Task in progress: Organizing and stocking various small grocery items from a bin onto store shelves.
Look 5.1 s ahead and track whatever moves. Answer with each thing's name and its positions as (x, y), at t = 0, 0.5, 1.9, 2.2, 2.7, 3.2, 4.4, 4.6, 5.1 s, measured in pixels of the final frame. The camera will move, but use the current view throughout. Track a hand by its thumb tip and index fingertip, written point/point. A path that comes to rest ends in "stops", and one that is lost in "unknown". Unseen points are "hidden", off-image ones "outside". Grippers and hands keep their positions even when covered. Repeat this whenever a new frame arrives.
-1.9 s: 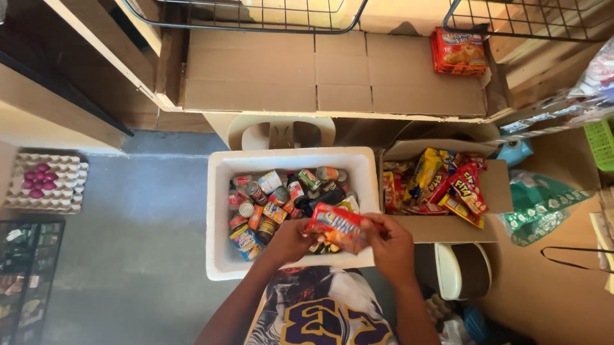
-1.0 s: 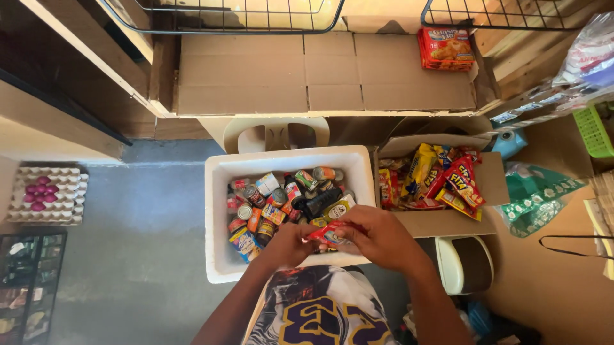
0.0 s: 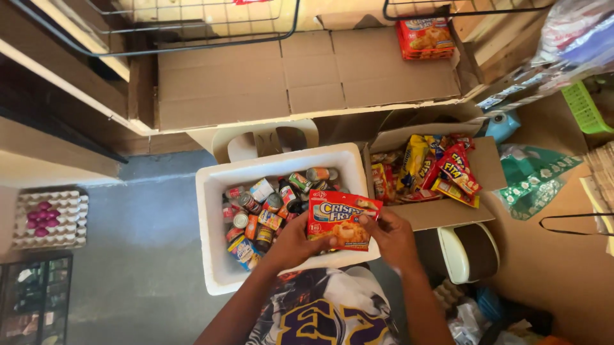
red Crispy Fry packet: (342, 220) (354, 201) (424, 64) (415, 69) (417, 66) (416, 68) (417, 35) stops
left hand: (335, 239)/(332, 217) (351, 227)/(344, 203) (414, 81)/(399, 64) (403, 58)/(395, 54) (422, 64)/(409, 55) (419, 72)/(409, 59) (383, 186)/(377, 185) (386, 186)/(382, 188) (392, 183)/(383, 187)
right hand: (361, 220)/(358, 214) (373, 223)/(371, 213) (443, 81)/(442, 80) (428, 78)/(435, 68) (433, 67)/(443, 46) (429, 70)/(440, 50) (395, 194)/(392, 187) (385, 191)/(383, 189) (385, 194)/(386, 191)

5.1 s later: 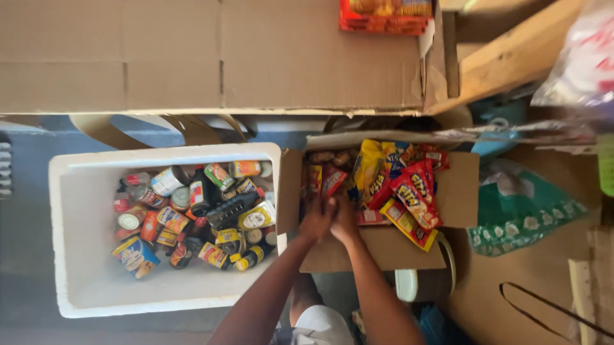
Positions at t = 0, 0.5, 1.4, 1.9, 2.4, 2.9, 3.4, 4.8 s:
red Crispy Fry packet: (332, 181) (303, 281) (163, 284) (163, 276) (92, 321) (87, 324) (85, 337) (124, 309)
left hand: (331, 199)/(324, 196) (281, 237)/(282, 221) (104, 287)/(127, 264) (137, 313)/(151, 286) (113, 325)/(120, 297) (92, 335)/(114, 306) (96, 340)/(107, 309) (43, 291)/(89, 267)
right hand: (326, 206)/(329, 200) (336, 268)/(333, 261) (193, 295)/(198, 279) (182, 306)/(190, 289) (84, 326)/(84, 314) (59, 336)/(70, 313) (74, 339)/(88, 327) (164, 313)/(172, 314)

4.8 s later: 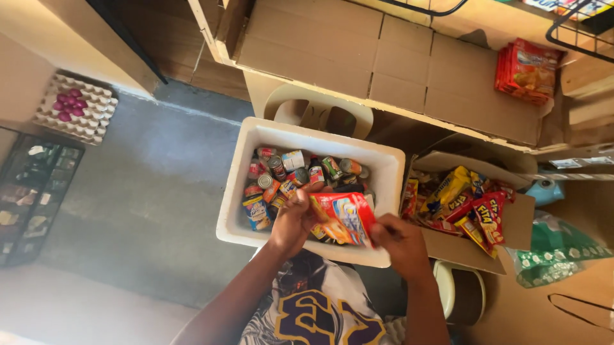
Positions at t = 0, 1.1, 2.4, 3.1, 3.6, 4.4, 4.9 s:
red Crispy Fry packet: (342, 218) (335, 215) (334, 223) (341, 222) (353, 217) (349, 203) (346, 199)
left hand: (296, 188)/(319, 183) (327, 201)/(327, 207) (327, 199)/(318, 216) (332, 227)/(331, 218) (332, 220)/(335, 223) (330, 220)/(336, 197) (331, 230)/(334, 197)
right hand: (377, 227)/(374, 231) (348, 233)/(350, 218) (362, 213)/(349, 213) (373, 211)/(365, 216) (369, 213)/(363, 207) (359, 225)/(355, 214) (359, 231)/(357, 220)

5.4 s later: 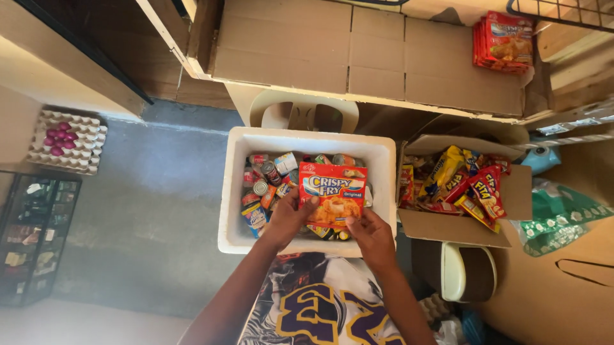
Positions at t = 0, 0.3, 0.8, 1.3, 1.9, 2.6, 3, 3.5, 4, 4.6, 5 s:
red Crispy Fry packet: (332, 196) (333, 186) (328, 199) (338, 221) (340, 222) (349, 222) (368, 226) (402, 220) (423, 210) (443, 200) (449, 206)
left hand: (318, 199)/(318, 192) (332, 206)/(327, 184) (325, 215)/(323, 196) (325, 218)/(332, 211) (327, 210)/(320, 210) (346, 228)/(342, 214) (364, 223)/(360, 215) (406, 216)/(399, 208) (423, 203)/(413, 194) (431, 215)/(430, 210) (454, 236)/(446, 218)
right hand: (349, 221)/(345, 209) (339, 221)/(347, 198) (352, 219)/(357, 208) (361, 221)/(362, 209) (367, 211)/(367, 216) (356, 227)/(361, 223) (373, 230)/(377, 218) (414, 226)/(405, 222) (438, 234)/(433, 215) (453, 232)/(459, 216) (459, 231)/(451, 222)

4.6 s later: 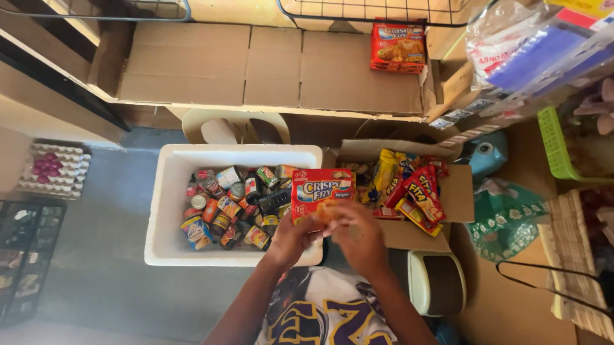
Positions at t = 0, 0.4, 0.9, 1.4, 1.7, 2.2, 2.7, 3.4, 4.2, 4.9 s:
red Crispy Fry packet: (322, 196) (332, 201) (340, 202) (357, 207) (357, 192) (366, 171) (392, 85) (397, 61) (392, 62) (398, 29)
left hand: (311, 213)/(319, 207) (325, 231)/(327, 213) (327, 229)/(328, 219) (337, 236)/(343, 224) (344, 223)/(347, 210) (347, 179)/(347, 176) (377, 98)/(368, 70) (393, 66)/(393, 57) (393, 72)/(383, 47) (369, 166)/(368, 160)
right hand: (332, 226)/(335, 210) (349, 224)/(346, 216) (363, 210)/(358, 197) (392, 193)/(372, 189) (380, 207)/(374, 193) (382, 185)/(382, 174) (402, 107)/(420, 86) (409, 57)/(421, 36) (406, 65)/(420, 44) (392, 197)/(391, 191)

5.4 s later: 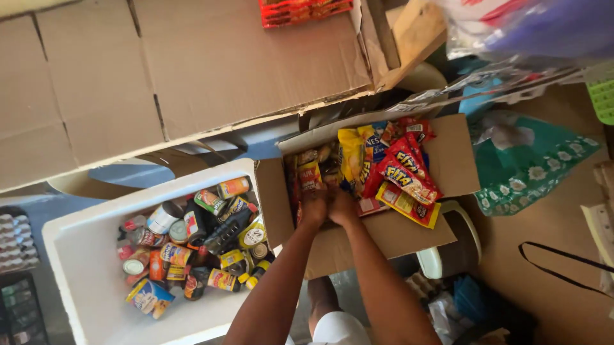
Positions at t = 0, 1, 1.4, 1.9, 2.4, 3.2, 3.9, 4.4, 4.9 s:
red and yellow Papa ketchup pouch: (311, 183) (253, 259) (154, 301) outside outside outside (80, 337) outside outside
left hand: (321, 184)/(322, 186) (226, 248)/(248, 237) (140, 306)/(142, 276) outside/(64, 308) outside/(64, 319) (28, 325)/(76, 298) (92, 299)/(127, 286) (38, 321)/(104, 294) (60, 321)/(116, 303)
right hand: (317, 189)/(317, 187) (289, 273)/(289, 271) (215, 303)/(214, 299) (145, 334)/(153, 324) (134, 344)/(134, 340) outside/(128, 335) outside outside outside

